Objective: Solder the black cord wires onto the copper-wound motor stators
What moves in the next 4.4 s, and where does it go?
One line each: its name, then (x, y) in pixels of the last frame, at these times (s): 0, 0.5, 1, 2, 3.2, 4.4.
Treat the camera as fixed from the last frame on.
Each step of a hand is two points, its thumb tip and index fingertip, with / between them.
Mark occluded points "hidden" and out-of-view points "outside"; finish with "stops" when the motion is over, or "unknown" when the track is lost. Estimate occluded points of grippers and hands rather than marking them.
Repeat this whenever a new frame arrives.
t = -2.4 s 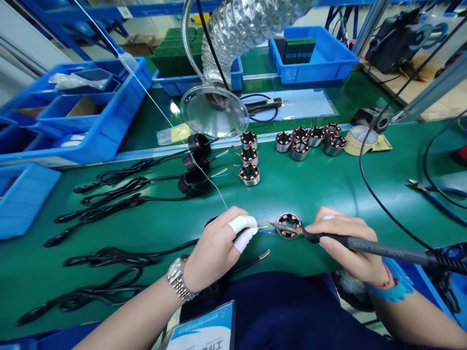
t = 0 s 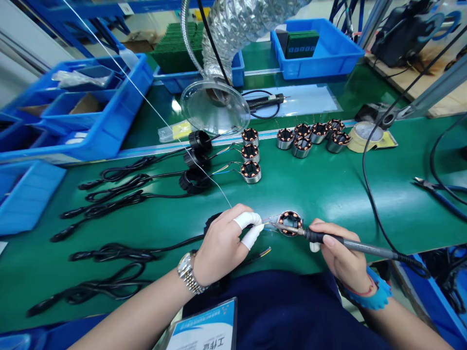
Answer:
soldering iron: (343, 243) (344, 243) (347, 248) (355, 260) (348, 266) (420, 198)
right hand: (325, 237)/(314, 229) (325, 237)/(315, 229) (327, 245)/(315, 235) (335, 256)/(323, 240) (324, 259)/(310, 245) (397, 187)/(391, 173)

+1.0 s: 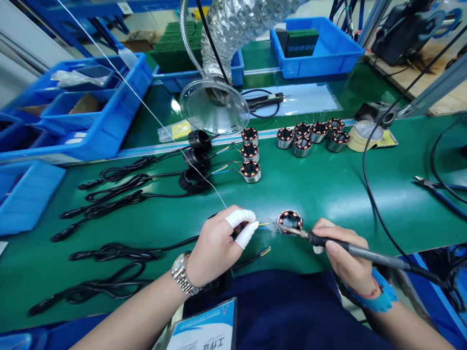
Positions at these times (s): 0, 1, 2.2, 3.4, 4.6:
soldering iron: (347, 248) (355, 260) (348, 266) (421, 197) (294, 215)
thin silver solder wire: (162, 125) (165, 126) (170, 123) (172, 124) (153, 100)
black power cord with round cap: (156, 251) (156, 251) (160, 248) (162, 251) (144, 256)
left hand: (253, 225)/(256, 222) (260, 226)/(264, 225) (262, 223)/(266, 223) (263, 223)/(265, 224) (264, 219)/(259, 229)
right hand: (327, 245)/(315, 234) (335, 256)/(323, 240) (324, 259)/(309, 245) (397, 186)/(391, 172) (280, 216)/(274, 204)

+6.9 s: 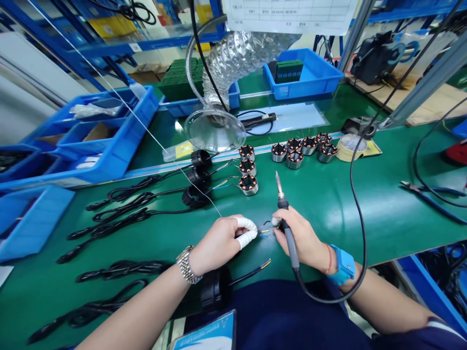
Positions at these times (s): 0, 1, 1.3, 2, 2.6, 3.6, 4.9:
soldering iron: (287, 228) (292, 227) (292, 227) (295, 238) (296, 234) (289, 233) (306, 161)
thin silver solder wire: (157, 141) (167, 141) (166, 140) (168, 137) (173, 137) (172, 137) hidden
copper-wound motor stator: (282, 227) (283, 229) (283, 229) (284, 227) (284, 224) (282, 229) (250, 203)
black power cord with round cap: (155, 266) (160, 266) (159, 267) (156, 270) (162, 267) (159, 268) (136, 236)
left hand: (257, 233)/(257, 239) (264, 230)/(264, 239) (265, 231)/(267, 237) (258, 237)/(263, 239) (262, 236)/(267, 234) (253, 237)/(261, 228) unknown
right hand: (280, 231)/(272, 221) (277, 231)/(273, 216) (277, 231)/(273, 215) (285, 240)/(278, 231) (282, 238)/(278, 225) (280, 233)/(275, 222) (301, 167)/(298, 149)

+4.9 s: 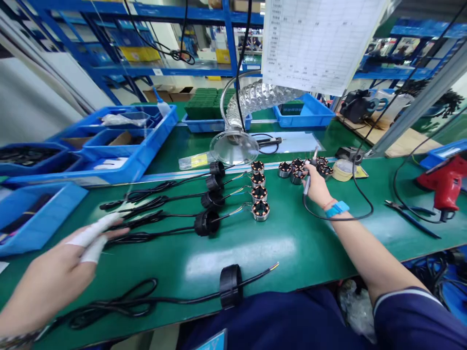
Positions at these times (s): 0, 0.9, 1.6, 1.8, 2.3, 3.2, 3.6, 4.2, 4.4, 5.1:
soldering iron: (309, 177) (319, 256) (339, 265) (326, 233) (315, 241) (316, 242) (315, 244) (314, 239) (315, 242) (310, 265)
thin silver solder wire: hidden (207, 138) (215, 155) (201, 157) (216, 155) (215, 165) (223, 169) (222, 152) (223, 143) (204, 148)
copper-wound motor stator: (298, 175) (303, 231) (303, 231) (303, 231) (302, 240) (302, 240) (301, 240) (298, 239) (297, 238) (289, 242)
black power cord with round cap: (150, 299) (150, 299) (150, 299) (150, 299) (150, 299) (150, 299) (150, 299) (167, 297) (138, 301) (172, 290)
right hand: (304, 182)/(303, 167) (302, 261)/(306, 246) (324, 268)/(326, 255) (312, 245)/(314, 219) (304, 253)/(302, 230) (303, 252)/(304, 229) (302, 252)/(303, 230) (301, 250)/(302, 229) (301, 251)/(303, 229) (300, 267)/(289, 260)

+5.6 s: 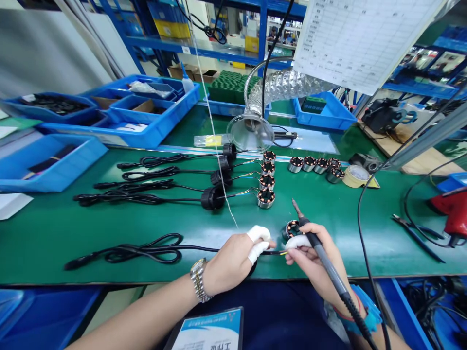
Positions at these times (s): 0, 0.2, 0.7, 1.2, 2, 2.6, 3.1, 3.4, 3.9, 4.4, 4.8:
soldering iron: (317, 245) (316, 247) (313, 249) (311, 243) (298, 241) (312, 241) (301, 231) (336, 240) (312, 233) (301, 228) (300, 230)
thin silver solder wire: (212, 126) (212, 126) (212, 126) (220, 118) (223, 117) (222, 122) (222, 124) (229, 128) (220, 133) (225, 132) (224, 132)
copper-wound motor stator: (291, 230) (291, 230) (291, 230) (291, 230) (293, 237) (294, 240) (294, 231) (295, 240) stops
black power cord with round cap: (175, 248) (171, 251) (172, 250) (176, 247) (187, 243) (201, 242) (206, 242) (211, 241) (212, 242) (207, 240) (206, 239)
left hand: (267, 244)/(274, 240) (277, 253)/(283, 258) (280, 251)/(281, 260) (276, 245)/(274, 252) (277, 234)/(275, 242) (276, 224)/(272, 229) (279, 228)/(274, 231) (281, 226)/(275, 232) (276, 222)/(270, 226) (276, 222)/(271, 227) (277, 224)/(273, 229)
right hand: (292, 248)/(302, 232) (288, 251)/(300, 233) (285, 250)/(297, 233) (292, 244)/(295, 229) (289, 241)/(283, 233) (297, 255)/(297, 227) (286, 229)/(286, 220) (317, 234)/(314, 220) (296, 228)/(295, 217) (286, 228)/(285, 213) (284, 229)/(283, 213)

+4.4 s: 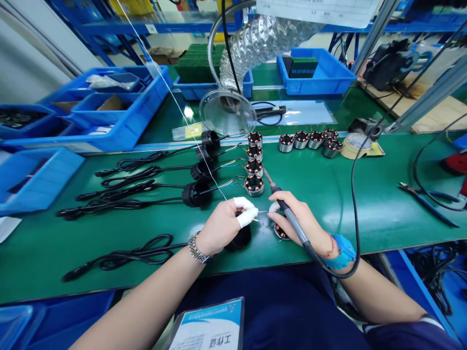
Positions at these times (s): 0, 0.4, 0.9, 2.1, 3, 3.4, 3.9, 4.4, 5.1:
soldering iron: (289, 214) (288, 216) (345, 226) (337, 216) (339, 217) (339, 221) (296, 230) (300, 225) (299, 220)
thin silver solder wire: (182, 115) (181, 115) (192, 122) (192, 123) (192, 123) (192, 123) (192, 123) (184, 112) (167, 112)
black power cord with round cap: (164, 248) (164, 247) (167, 245) (167, 243) (167, 244) (167, 243) (167, 244) (151, 249) (154, 249)
left hand: (260, 212)/(257, 216) (262, 213)/(259, 219) (264, 213)/(261, 223) (265, 213)/(262, 221) (265, 215)/(263, 223) (265, 215)/(261, 223) (266, 214)/(265, 222) (247, 216)/(250, 218) (264, 227)/(271, 227)
right hand: (272, 216)/(269, 200) (271, 218)/(267, 200) (320, 222)/(311, 214) (310, 215)/(300, 212) (314, 215)/(304, 209) (315, 211)/(314, 205) (279, 231)/(275, 218) (278, 226)/(279, 209) (271, 223)/(279, 203)

